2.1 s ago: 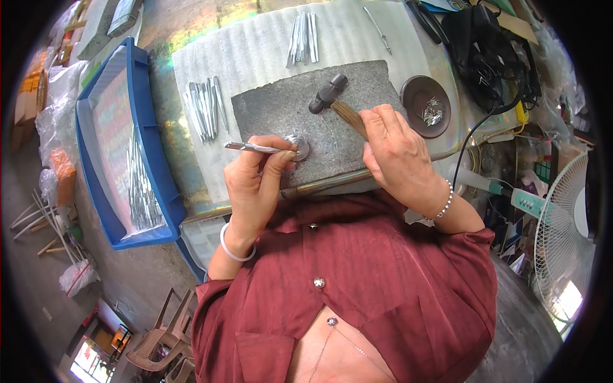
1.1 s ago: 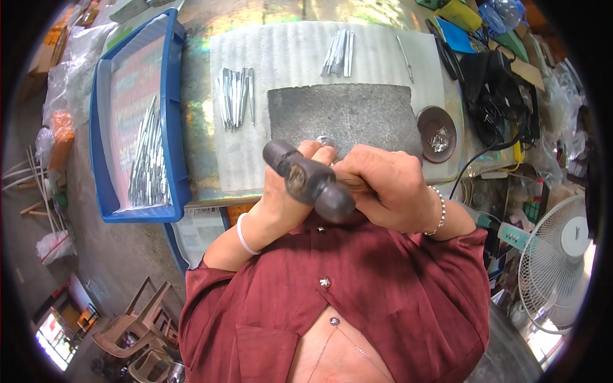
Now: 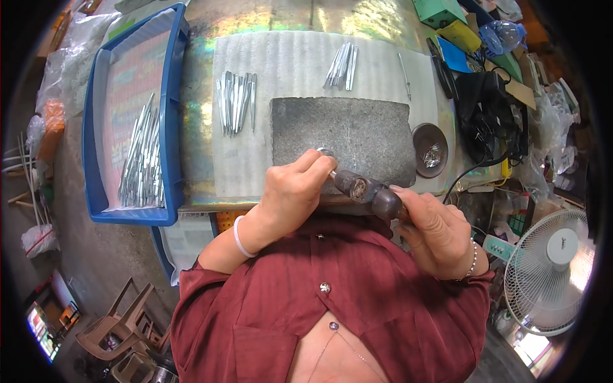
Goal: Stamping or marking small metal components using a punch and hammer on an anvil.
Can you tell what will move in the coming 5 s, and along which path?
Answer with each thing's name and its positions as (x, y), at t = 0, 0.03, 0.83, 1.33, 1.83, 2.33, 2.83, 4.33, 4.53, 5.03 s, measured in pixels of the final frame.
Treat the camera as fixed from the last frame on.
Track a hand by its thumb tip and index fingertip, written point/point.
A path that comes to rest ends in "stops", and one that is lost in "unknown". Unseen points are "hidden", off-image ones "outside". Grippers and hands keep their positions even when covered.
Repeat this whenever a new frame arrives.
ball-peen hammer with wooden handle: (379, 198) (380, 198) (382, 134) (375, 138) stops
slim tapered silver metal piece: (332, 174) (333, 174) (265, 132) (259, 148) (323, 166) (343, 175) (343, 178) (348, 204) (350, 199) (327, 157)
slim tapered silver metal piece: (404, 76) (404, 76) (404, 76) (404, 70) (397, 158) (362, 174) (359, 175) (354, 202) (355, 198) (413, 113)
left hand: (319, 173)/(330, 168) (319, 173)/(331, 168) (288, 142)/(298, 142) (285, 157)/(280, 131) (319, 175)/(331, 159) (335, 188)/(340, 171) (338, 195)/(341, 180) (368, 179)/(360, 189) (370, 176)/(360, 185) (326, 138)/(325, 146)
right hand: (398, 227)/(400, 186) (399, 227)/(399, 187) (391, 161)/(392, 130) (406, 69)/(412, 63) (401, 130)/(391, 135) (351, 177)/(353, 164) (349, 182)/(351, 166) (373, 154)/(373, 169) (375, 151)/(375, 166) (428, 81)/(421, 90)

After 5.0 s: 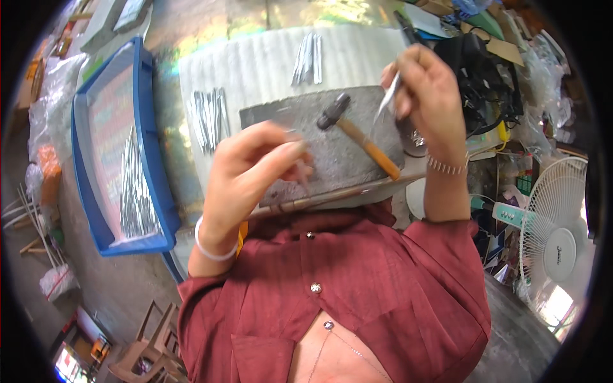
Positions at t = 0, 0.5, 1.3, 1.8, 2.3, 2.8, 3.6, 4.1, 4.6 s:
slim tapered silver metal piece: (300, 163) (264, 157) (305, 206) (300, 204) (294, 201) (288, 202) (278, 209) (196, 185) (205, 112)
slim tapered silver metal piece: (388, 98) (382, 59) stops
left hand: (295, 145)/(297, 152) (244, 161)/(246, 156) (305, 219)/(306, 213) (301, 214)/(304, 207) (294, 208)/(297, 205) (293, 217)/(290, 211) (282, 219)/(284, 210) (171, 177)/(184, 170) (212, 98)/(201, 96)
right hand: (397, 61)/(392, 72) (326, 134)/(313, 105) (300, 183)/(301, 190) (292, 179)/(298, 186) (283, 176)/(290, 183) (279, 178)/(278, 187) (267, 180)/(269, 190) (282, 192)/(269, 168) (358, 148)/(361, 119)

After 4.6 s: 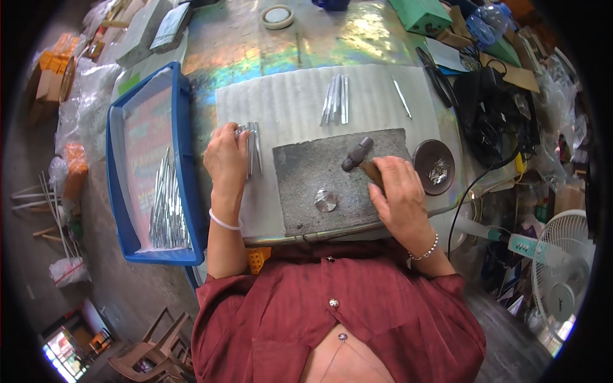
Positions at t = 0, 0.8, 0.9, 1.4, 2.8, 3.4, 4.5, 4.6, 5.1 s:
ball-peen hammer with wooden handle: (370, 169) (439, 172) (465, 171) (448, 166) (460, 157) (372, 201) (353, 201) stops
slim tapered silver metal piece: hidden (302, 94) (292, 71) (267, 201) (268, 208) (293, 199) hidden hidden (289, 198)
left hand: (245, 131)/(235, 128) (315, 88)/(303, 92) (295, 81)/(288, 86) (262, 211)/(257, 204) (291, 215)/(295, 210) (304, 208)/(313, 203) unknown
right hand: (376, 186)/(380, 160) (431, 181)/(433, 167) (453, 175)/(455, 165) (443, 172)/(447, 171) (446, 158)/(446, 158) (357, 212)/(354, 204) (331, 221)/(329, 207) (331, 221)/(329, 207) (330, 222)/(333, 212)

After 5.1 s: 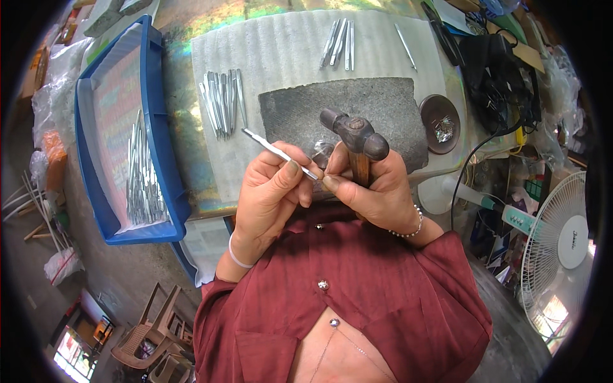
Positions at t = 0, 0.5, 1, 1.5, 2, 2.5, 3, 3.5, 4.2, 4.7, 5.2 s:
ball-peen hammer with wooden handle: (359, 159) (361, 160) (357, 162) (338, 156) (373, 135) (376, 141) (362, 181) (397, 180) (383, 203) (385, 198) (439, 172)
slim tapered silver metal piece: (281, 153) (284, 154) (270, 164) (260, 156) (281, 156) (282, 160) (332, 186) (337, 170) (333, 169) (334, 163) (287, 148)
left hand: (289, 162)/(302, 157) (287, 161)/(301, 157) (296, 171)/(301, 163) (270, 160)/(277, 157) (308, 161)/(312, 157) (311, 159)/(314, 155) (319, 174)/(332, 161) (319, 166)/(331, 161) (323, 165)/(331, 162) (322, 166)/(332, 164) (320, 166)/(323, 161)
right hand: (332, 182)/(335, 169) (333, 181)/(337, 170) (332, 181)/(333, 169) (333, 169)/(337, 137) (368, 151)/(366, 121) (364, 158)/(365, 137) (361, 205)/(356, 171) (403, 215)/(401, 179) (408, 227)/(406, 191) (413, 232)/(410, 196) (435, 209)/(446, 166)

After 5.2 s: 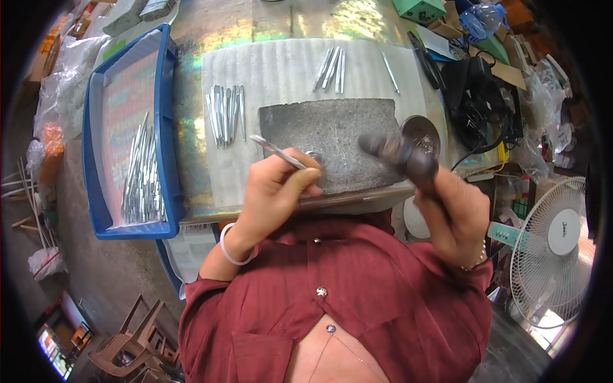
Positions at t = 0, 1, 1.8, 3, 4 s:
ball-peen hammer with wooden handle: (412, 165) (364, 132) stops
slim tapered silver metal piece: (391, 72) (399, 54) (332, 167) (321, 202) (329, 196)
slim tapered silver metal piece: (282, 154) (255, 166) (312, 169) (315, 207) (326, 196)
left hand: (310, 172)/(313, 167) (267, 167)/(270, 155) (311, 184)/(312, 173) (322, 191)/(311, 194) (339, 172)/(329, 182)
right hand: (413, 202)/(417, 158) (390, 68)/(395, 58) (328, 173)/(325, 164) (323, 171)/(329, 173) (335, 145)/(338, 155)

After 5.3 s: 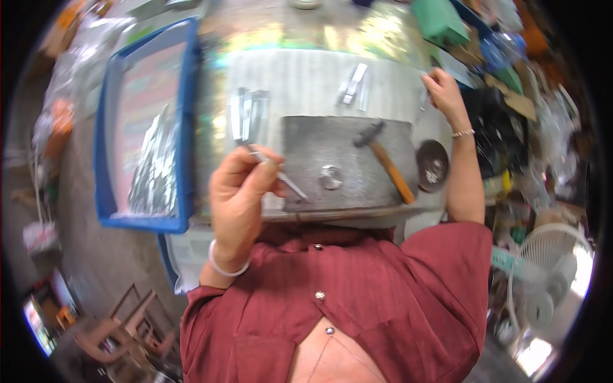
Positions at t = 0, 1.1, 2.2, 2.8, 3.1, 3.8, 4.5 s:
slim tapered silver metal piece: (278, 173) (327, 209) (328, 211) (324, 219) (319, 219) (292, 182) (240, 102)
left hand: (271, 163)/(274, 157) (326, 225)/(322, 216) (333, 229)/(321, 218) (325, 223)/(328, 223) (320, 226)/(323, 223) (265, 196)/(273, 182) (248, 98)/(239, 94)
right hand: (427, 79)/(430, 84) (331, 200)/(332, 198) (334, 190)/(324, 191) (322, 197)/(324, 197) (316, 197)/(320, 198) (317, 175)/(315, 174) (383, 170)/(390, 152)

